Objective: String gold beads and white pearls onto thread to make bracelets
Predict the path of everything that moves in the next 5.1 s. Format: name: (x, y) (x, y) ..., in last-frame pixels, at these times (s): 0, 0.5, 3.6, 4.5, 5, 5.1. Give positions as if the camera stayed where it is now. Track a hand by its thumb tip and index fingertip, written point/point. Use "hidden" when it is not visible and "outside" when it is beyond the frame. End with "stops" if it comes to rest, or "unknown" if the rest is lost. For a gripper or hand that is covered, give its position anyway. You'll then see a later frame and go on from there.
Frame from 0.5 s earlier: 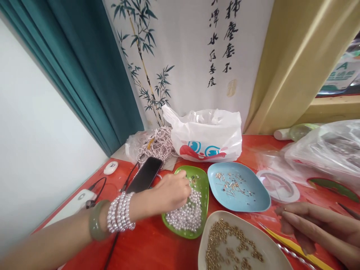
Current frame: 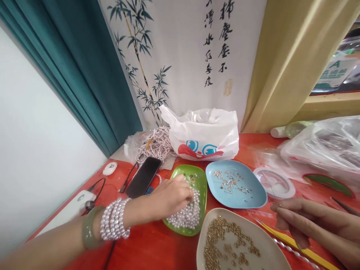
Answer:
left hand: (188, 200)/(190, 204) (189, 201)/(188, 205) (180, 192)/(183, 195) (191, 177)/(192, 178) (192, 171)/(192, 173) (193, 170)/(193, 172)

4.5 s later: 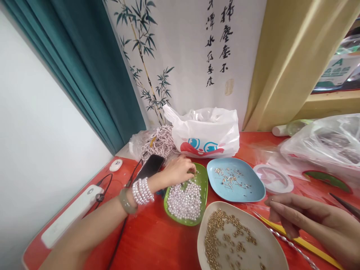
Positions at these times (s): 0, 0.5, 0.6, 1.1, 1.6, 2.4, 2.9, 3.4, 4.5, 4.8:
short pearl strand on thread: (292, 245) (296, 247) (296, 248) (296, 247) (312, 265) (308, 265) (304, 266) (303, 265) (301, 268) (294, 255)
left hand: (193, 174)/(194, 174) (194, 167)/(194, 169) (195, 166)/(195, 168) (204, 169)/(200, 171) (257, 200)/(252, 200) (256, 203)/(256, 206) (261, 220)/(261, 223) (259, 218)/(254, 222) (248, 214)/(245, 213) (205, 169)/(204, 170)
right hand: (273, 206)/(271, 223) (273, 200)/(272, 220) (273, 201)/(272, 221) (271, 203)/(274, 223) (266, 207)/(269, 227) (261, 209)/(265, 225) (255, 213)/(266, 233) (261, 211)/(272, 229) (254, 217)/(261, 236) (265, 205)/(257, 212)

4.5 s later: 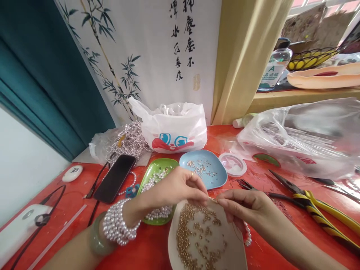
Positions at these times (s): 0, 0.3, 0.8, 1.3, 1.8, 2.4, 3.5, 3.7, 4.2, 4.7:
short pearl strand on thread: (248, 234) (243, 225) (235, 215) (243, 224) (272, 234) outside (265, 232) (266, 233) (265, 232) (269, 236)
left hand: (211, 199)/(209, 197) (176, 163)/(176, 163) (179, 158)/(181, 158) (238, 190)/(244, 182) (281, 225)/(296, 211) (197, 165)/(200, 159) (167, 170)/(169, 171) (167, 164)/(169, 165) (168, 164)/(168, 165) (173, 158)/(170, 156)
right hand: (216, 200)/(221, 216) (224, 187)/(218, 195) (230, 182)/(227, 182) (248, 182)/(240, 189) (338, 161)/(303, 158) unknown

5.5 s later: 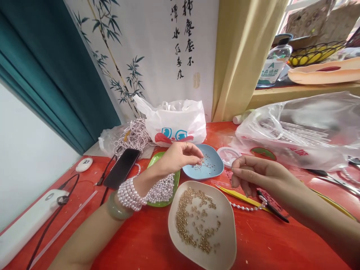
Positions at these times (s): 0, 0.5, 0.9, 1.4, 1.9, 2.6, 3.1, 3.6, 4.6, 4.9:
short pearl strand on thread: (252, 208) (251, 208) (253, 224) (257, 226) (254, 231) (255, 234) (255, 231) (255, 231) (257, 236) (257, 237)
left hand: (203, 161)/(203, 157) (206, 162)/(203, 158) (213, 169)/(209, 163) (211, 174)/(211, 163) (219, 185)/(216, 169) (212, 192)/(215, 178) (217, 200)/(217, 185) (212, 187)/(213, 186) (213, 178)/(214, 176) (213, 179)/(214, 177)
right hand: (232, 167)/(237, 179) (224, 174)/(231, 182) (220, 186)/(225, 192) (222, 188)/(227, 193) (217, 189)/(218, 196) (220, 196)/(217, 202) (221, 194)/(218, 199) (220, 192)/(218, 197) (220, 198)/(221, 203) (222, 197)/(221, 201)

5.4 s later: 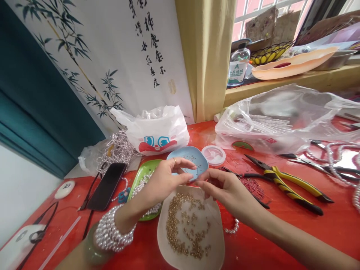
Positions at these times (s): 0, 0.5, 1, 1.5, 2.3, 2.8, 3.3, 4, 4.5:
short pearl strand on thread: (235, 226) (231, 216) (237, 213) (226, 190) (192, 185) (189, 186) (190, 184) stops
left hand: (193, 176)/(195, 169) (222, 200)/(226, 203) (224, 195)/(227, 204) (227, 194)/(230, 190) (200, 167)/(201, 167) (199, 170)/(201, 170) (200, 170)/(202, 171) (201, 173)/(205, 170) (204, 170)/(202, 165)
right hand: (200, 182)/(199, 190) (209, 167)/(210, 175) (215, 168)/(207, 171) (248, 135)/(244, 144) (221, 158)/(215, 158) (224, 166)/(218, 171) (225, 167)/(220, 173) (224, 168)/(219, 173) (221, 170)/(216, 173)

